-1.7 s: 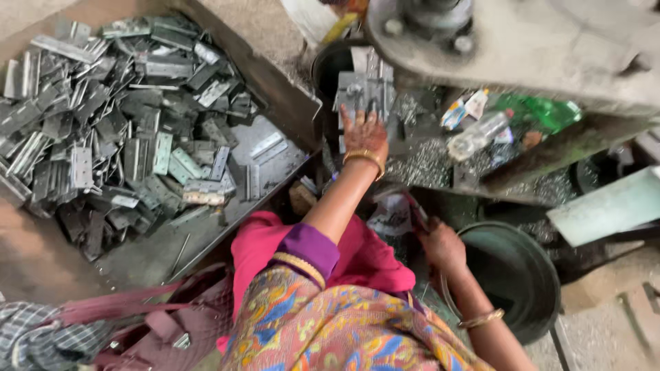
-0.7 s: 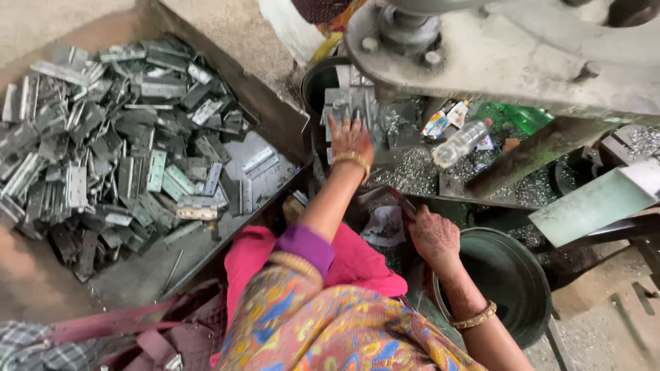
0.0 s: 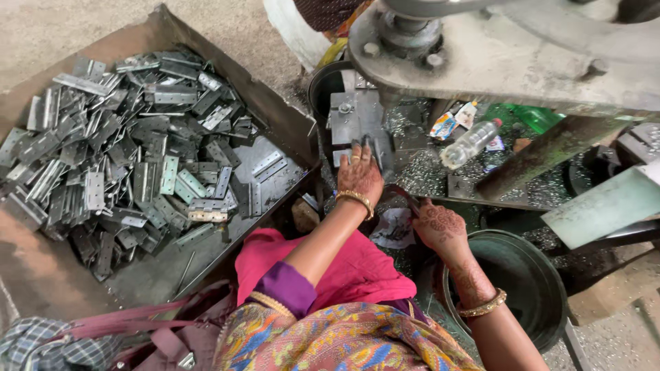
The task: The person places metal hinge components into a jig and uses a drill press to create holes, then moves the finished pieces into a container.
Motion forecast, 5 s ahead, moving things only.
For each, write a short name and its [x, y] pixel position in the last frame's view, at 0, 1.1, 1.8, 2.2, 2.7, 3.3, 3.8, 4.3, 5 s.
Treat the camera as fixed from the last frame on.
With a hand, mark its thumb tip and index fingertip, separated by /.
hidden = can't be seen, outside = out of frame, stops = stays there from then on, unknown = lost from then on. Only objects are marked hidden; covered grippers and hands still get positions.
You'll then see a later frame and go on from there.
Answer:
red-handled metal feed lever: [408, 200] [411, 212] [412, 218] [409, 205] [402, 183] [399, 181] [400, 188] [412, 216] [412, 210]
steel butt hinge: [376, 149] [362, 133] [362, 114] [354, 109] [358, 93] stops
steel butt hinge: [269, 166] [269, 166] [269, 166] [269, 166] [269, 166] [274, 170] [355, 133] [363, 126] [363, 125]
left hand: [381, 166]/[372, 154] [372, 153]/[368, 141] [371, 140]/[365, 129] [371, 135]/[364, 124] [298, 168]/[292, 156] [275, 180]/[275, 173] [366, 151]/[362, 143] [375, 147]/[367, 138] [370, 144]/[365, 139]
right hand: [416, 219]/[427, 211] [414, 228]/[429, 223] [417, 233]/[432, 226] [415, 231]/[430, 218] [420, 184]/[432, 177] [416, 181]/[427, 173] [403, 201]/[419, 193] [408, 228]/[424, 224] [414, 224]/[430, 222]

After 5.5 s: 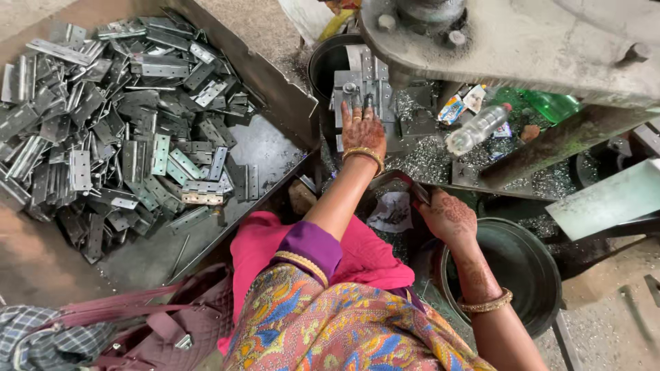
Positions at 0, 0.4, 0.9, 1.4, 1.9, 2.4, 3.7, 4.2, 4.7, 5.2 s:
red-handled metal feed lever: [415, 188] [411, 184] [409, 183] [418, 176] [404, 177] [411, 206] [415, 188] [410, 187] [399, 173] [402, 172]
steel butt hinge: [372, 97] [371, 89] [383, 118] [398, 116] [373, 119] [367, 117] [374, 91] [374, 84] stops
steel butt hinge: [221, 165] [221, 165] [221, 165] [221, 165] [221, 165] [221, 165] [221, 165] [221, 165] [221, 165] [243, 162]
left hand: [377, 126]/[372, 114] [377, 116]/[370, 106] [375, 139]/[374, 120] [408, 133]/[404, 125] [379, 135]/[374, 124] [378, 140]/[372, 129] [382, 114]/[375, 103] [286, 157]/[280, 158] [263, 164]/[240, 157] [258, 171]/[257, 171]
right hand: [418, 207]/[435, 205] [419, 205]/[433, 202] [419, 188]/[431, 179] [417, 177]/[429, 168] [414, 180]/[425, 170] [411, 218]/[425, 213] [418, 207]/[435, 205] [427, 191]/[443, 179] [425, 168]/[435, 169] [419, 165]/[432, 165]

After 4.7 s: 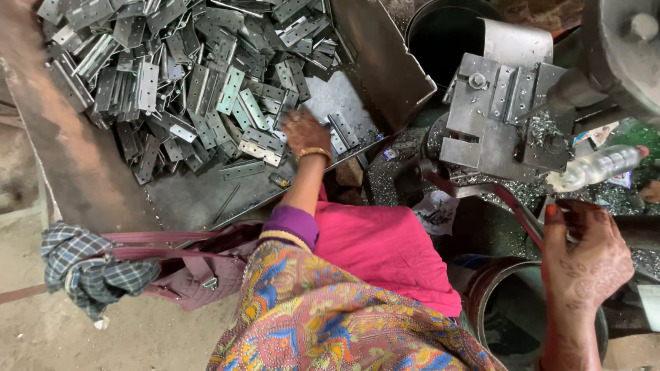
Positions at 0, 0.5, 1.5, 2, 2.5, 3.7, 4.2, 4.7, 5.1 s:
red-handled metal feed lever: [511, 203] [511, 201] [515, 213] [516, 219] [496, 228] [503, 240] [492, 242] [533, 221] [516, 215]
steel butt hinge: [289, 109] [309, 122] [579, 202] [546, 157] [529, 138] [534, 92] [530, 97] [548, 173] [513, 156]
left hand: [324, 126]/[300, 110] [312, 129]/[310, 128] [511, 168]/[506, 154] [497, 162]/[484, 145] [495, 144]/[486, 128] [503, 122]/[493, 108] [494, 125]/[491, 107] [508, 177]/[518, 168] [489, 170]/[481, 156]
right hand: [555, 212]/[565, 216] [543, 204]/[555, 207] [571, 224]/[579, 194] [506, 242]/[527, 224] [491, 250]/[508, 247] [501, 254]/[516, 249] [482, 262]/[498, 259] [544, 230]/[562, 215] [525, 232]/[545, 213]

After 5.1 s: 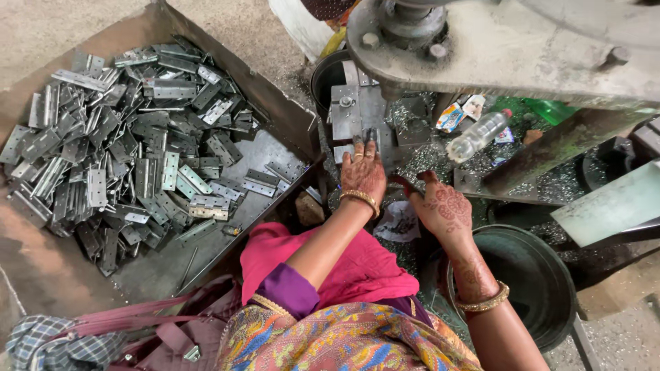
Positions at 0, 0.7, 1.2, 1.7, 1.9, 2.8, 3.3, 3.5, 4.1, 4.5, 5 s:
red-handled metal feed lever: [402, 183] [413, 195] [414, 207] [415, 212] [424, 203] [413, 188] [414, 188] [414, 184] [410, 183] [420, 223] [421, 216]
steel butt hinge: [371, 141] [369, 118] [367, 111] [363, 97] [379, 92] [375, 102] stops
brass-tinted steel hinge: [208, 209] [208, 209] [208, 209] [208, 209] [208, 209] [208, 209] [222, 199] [239, 193] [366, 141] [366, 130] [368, 118]
left hand: [379, 160]/[374, 152] [380, 138]/[374, 131] [374, 132]/[367, 122] [379, 129]/[371, 114] [389, 119]/[381, 104] [248, 207]/[231, 192] [252, 204]/[246, 193] [265, 195]/[267, 188] [394, 162]/[390, 150] [385, 151]/[380, 142] [380, 147]/[376, 145]
right hand: [410, 193]/[424, 176] [418, 218]/[431, 210] [415, 225]/[431, 218] [414, 226]/[431, 215] [423, 221]/[443, 215] [438, 188]/[449, 180] [432, 184]/[444, 178] [424, 180]/[439, 173] [416, 188]/[433, 174] [417, 234]/[434, 227] [419, 237]/[430, 226]

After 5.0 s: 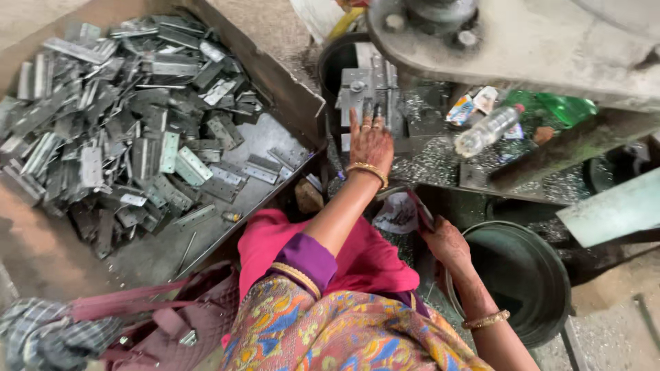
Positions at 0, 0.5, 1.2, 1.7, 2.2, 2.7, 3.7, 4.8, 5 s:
red-handled metal feed lever: [421, 209] [421, 207] [408, 179] [413, 182] [421, 207] [416, 207] [417, 209] [404, 173] [406, 173]
brass-tinted steel hinge: [378, 107] [380, 98] [389, 130] [383, 122] [374, 115] [371, 110] [372, 94] [372, 85] [372, 85]
left hand: [383, 138]/[378, 135] [381, 132]/[378, 124] [382, 161]/[384, 147] [387, 140]/[383, 133] [385, 139]/[379, 127] [381, 136]/[379, 123] [380, 120]/[374, 113] [270, 177]/[271, 157] [281, 180]/[273, 163]
right hand: [418, 231]/[430, 220] [419, 225]/[437, 220] [422, 181]/[439, 166] [420, 184]/[435, 168] [417, 212]/[435, 203] [416, 221]/[433, 219] [414, 218]/[432, 214] [418, 169]/[432, 157] [419, 169]/[434, 158]

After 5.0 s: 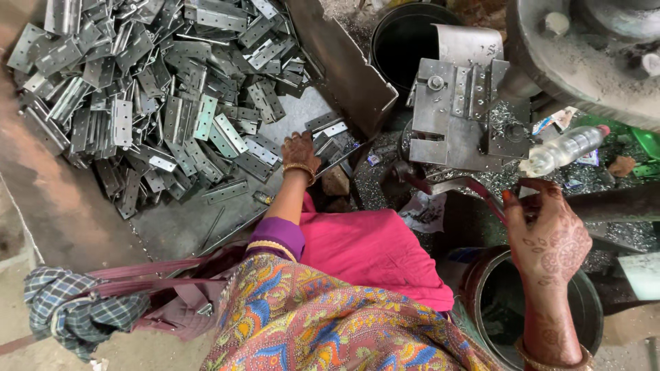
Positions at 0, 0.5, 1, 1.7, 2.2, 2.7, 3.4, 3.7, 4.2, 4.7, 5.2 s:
red-handled metal feed lever: [485, 194] [480, 194] [482, 198] [472, 204] [465, 215] [462, 227] [475, 219] [503, 206] [485, 197] [462, 225] [464, 216]
steel butt hinge: [322, 147] [431, 131] [524, 161] [504, 133] [522, 138] [527, 117] [538, 108] [568, 218] [535, 173] [513, 148] [522, 132]
left hand: [314, 157]/[308, 136] [368, 124]/[366, 104] [451, 156]/[441, 147] [450, 132]/[443, 120] [453, 132]/[447, 113] [457, 123]/[450, 100] [451, 122]/[445, 106] [459, 165]/[471, 154] [452, 156]/[446, 142] [448, 147]/[442, 134] [446, 132]/[440, 122]
right hand: [506, 195]/[526, 185] [499, 194]/[517, 187] [485, 208]/[504, 193] [469, 226]/[489, 223] [462, 236]/[477, 235] [459, 246]/[475, 241] [477, 232]/[501, 223] [509, 202]/[527, 190] [489, 207]/[508, 192] [456, 241]/[471, 239] [462, 235]/[480, 232]

